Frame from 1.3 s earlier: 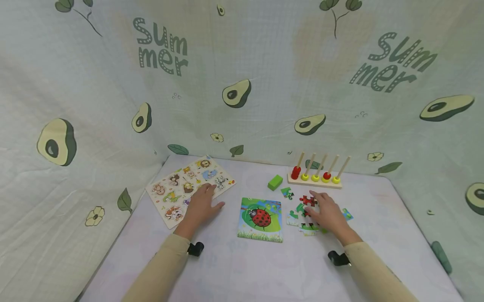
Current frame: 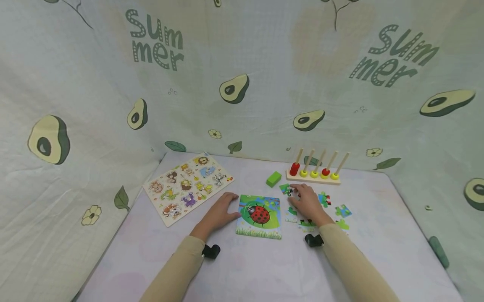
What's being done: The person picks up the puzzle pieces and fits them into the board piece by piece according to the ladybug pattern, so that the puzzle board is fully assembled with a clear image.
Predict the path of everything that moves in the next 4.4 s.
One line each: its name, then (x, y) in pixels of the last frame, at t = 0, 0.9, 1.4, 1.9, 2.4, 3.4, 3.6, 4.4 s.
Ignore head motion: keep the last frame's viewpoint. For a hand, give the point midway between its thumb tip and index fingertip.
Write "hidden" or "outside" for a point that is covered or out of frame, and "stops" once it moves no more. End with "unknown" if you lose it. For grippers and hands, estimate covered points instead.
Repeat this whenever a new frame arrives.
green corner puzzle piece: (286, 190) (286, 189) (288, 191) (287, 190) (288, 191) (268, 202) (265, 201) (252, 201)
right hand: (292, 193) (288, 190) (290, 192) (290, 190) (291, 190) (273, 200) (269, 201) (255, 203)

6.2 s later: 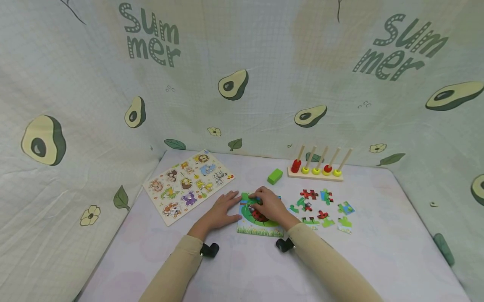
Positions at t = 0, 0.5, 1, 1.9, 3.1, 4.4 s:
right hand: (251, 204) (251, 204) (256, 203) (272, 204) (312, 204) (332, 197)

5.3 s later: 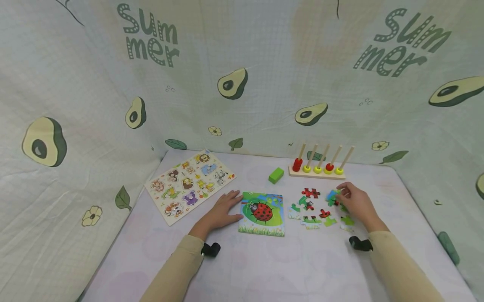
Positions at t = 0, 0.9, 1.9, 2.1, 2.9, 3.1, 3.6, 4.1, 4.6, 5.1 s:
blue, green and red edge puzzle piece: (333, 198) (331, 199) (294, 204) (286, 203) (264, 199) stops
right hand: (341, 194) (338, 196) (299, 204) (292, 205) (268, 201) (266, 200) (264, 200) (264, 204) (264, 203) (270, 201)

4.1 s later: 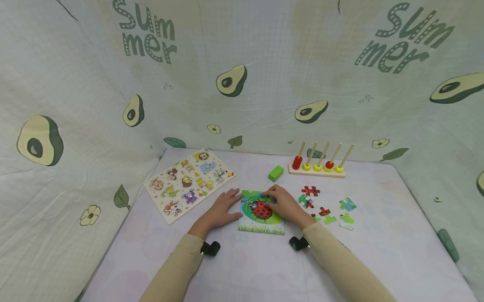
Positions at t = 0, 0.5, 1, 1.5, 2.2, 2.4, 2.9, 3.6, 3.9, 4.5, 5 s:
right hand: (263, 202) (264, 202) (270, 200) (285, 201) (319, 203) (329, 203) (348, 205) (356, 207) (356, 206) (351, 203) (350, 202)

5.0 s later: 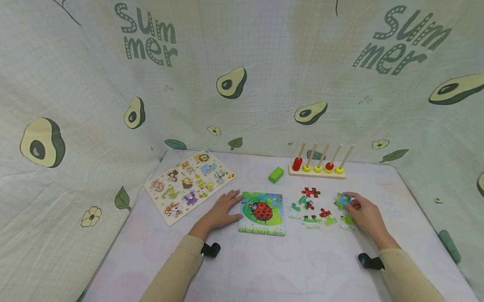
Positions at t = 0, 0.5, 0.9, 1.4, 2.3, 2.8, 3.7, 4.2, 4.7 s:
blue and green corner puzzle piece: (343, 200) (340, 201) (337, 201) (323, 202) (297, 203) (278, 201) stops
right hand: (350, 203) (347, 203) (345, 201) (330, 202) (301, 203) (285, 201) (276, 200) (274, 206) (273, 206)

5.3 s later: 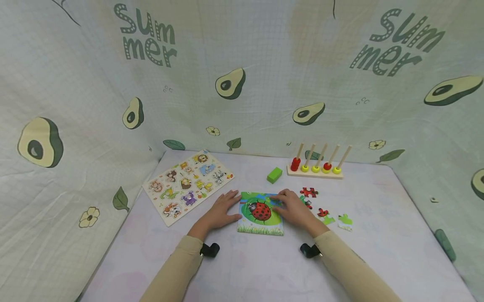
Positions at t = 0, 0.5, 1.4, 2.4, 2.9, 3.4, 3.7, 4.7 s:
green puzzle piece with ladybug head: (306, 201) (305, 202) (304, 203) (301, 202) (300, 201) (296, 201) (288, 204) (255, 210)
right hand: (274, 205) (289, 204) (309, 205) (308, 203) (308, 202) (304, 200) (296, 204) (261, 211)

